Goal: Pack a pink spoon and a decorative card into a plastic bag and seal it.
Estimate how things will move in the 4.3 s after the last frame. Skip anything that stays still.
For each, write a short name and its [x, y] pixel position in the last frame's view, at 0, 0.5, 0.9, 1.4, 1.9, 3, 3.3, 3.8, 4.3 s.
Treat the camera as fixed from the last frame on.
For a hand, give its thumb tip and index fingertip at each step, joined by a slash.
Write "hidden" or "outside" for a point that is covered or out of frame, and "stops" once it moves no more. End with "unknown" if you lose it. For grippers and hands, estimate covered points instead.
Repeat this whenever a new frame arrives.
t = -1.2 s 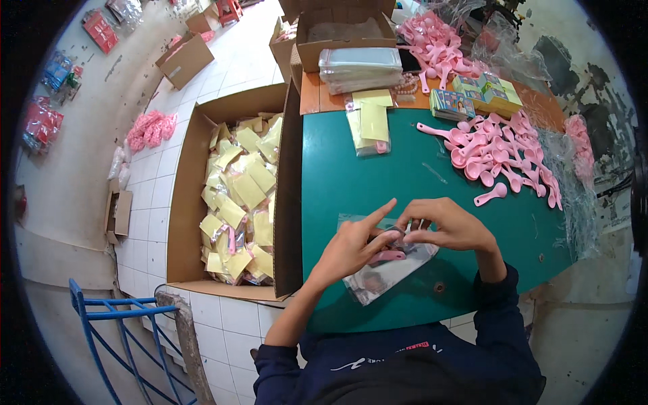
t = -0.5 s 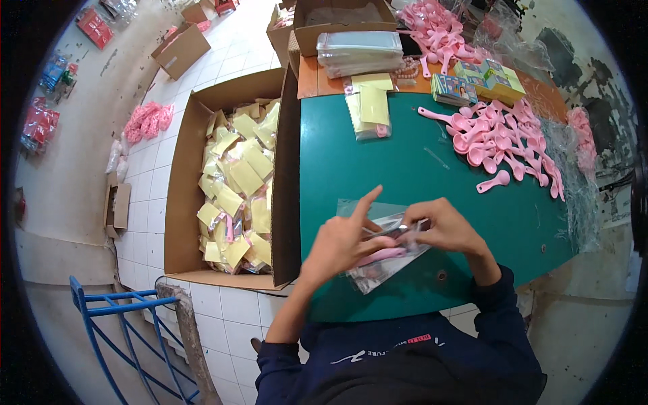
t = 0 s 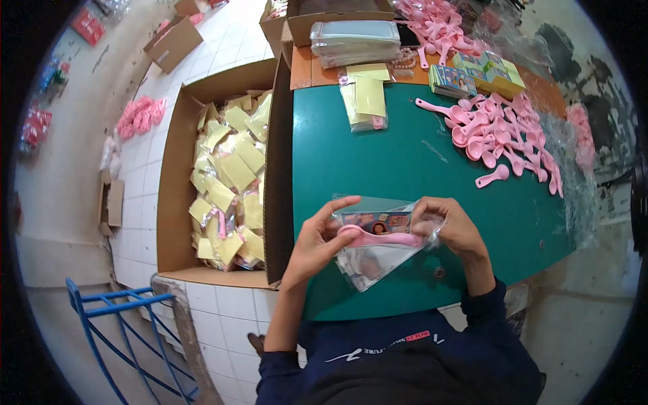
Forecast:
clear plastic bag: [385, 229] [384, 208] [388, 187] [375, 202] [376, 198] [374, 204] [375, 211] [375, 223] [374, 226]
pink plastic spoon: [379, 238] [371, 219] [380, 220] [390, 221] [384, 219] [387, 229] [389, 234] [391, 250] [391, 254]
picture card with yellow back: [377, 223] [367, 201] [384, 181] [374, 194] [376, 189] [374, 196] [375, 203] [375, 218] [374, 222]
left hand: [357, 231]/[352, 198] [352, 208]/[348, 186] [364, 221]/[367, 205] [373, 241]/[376, 221] [362, 252]/[352, 212] [360, 238]/[372, 220] [359, 249]/[375, 250] [365, 257]/[363, 251] [365, 251]/[357, 242]
right hand: [411, 230]/[411, 223] [433, 215]/[417, 196] [414, 215]/[410, 197] [398, 219]/[395, 199] [375, 258]/[376, 243] [543, 176]/[545, 166] [406, 245]/[408, 223] [397, 252]/[398, 247] [396, 242]/[403, 241]

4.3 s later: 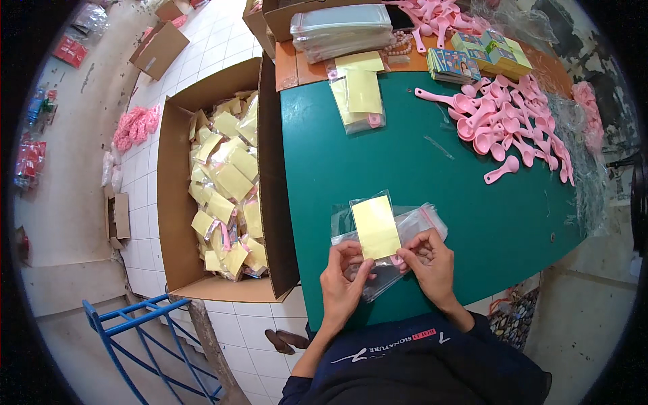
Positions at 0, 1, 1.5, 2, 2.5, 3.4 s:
clear plastic bag: [377, 231] [339, 66] stops
pink plastic spoon: [396, 259] [351, 85] stops
picture card with yellow back: [377, 227] [339, 63] stops
pink plastic spoon: [442, 98] [449, 99] [504, 119] [429, 212] [416, 194] [358, 244]
clear plastic bag: [344, 217] [344, 217] [369, 220] [376, 231] [403, 197] [352, 248]
left hand: [369, 258]/[360, 249] [389, 182]/[380, 167] [396, 220]/[392, 210] [390, 230]/[388, 208] [380, 196]/[390, 188] [341, 208]/[363, 219]
right hand: [400, 247]/[408, 246] [429, 100]/[425, 86] [509, 124]/[511, 114] [462, 195]/[466, 172] [439, 176]/[449, 153] [474, 53]/[478, 54]

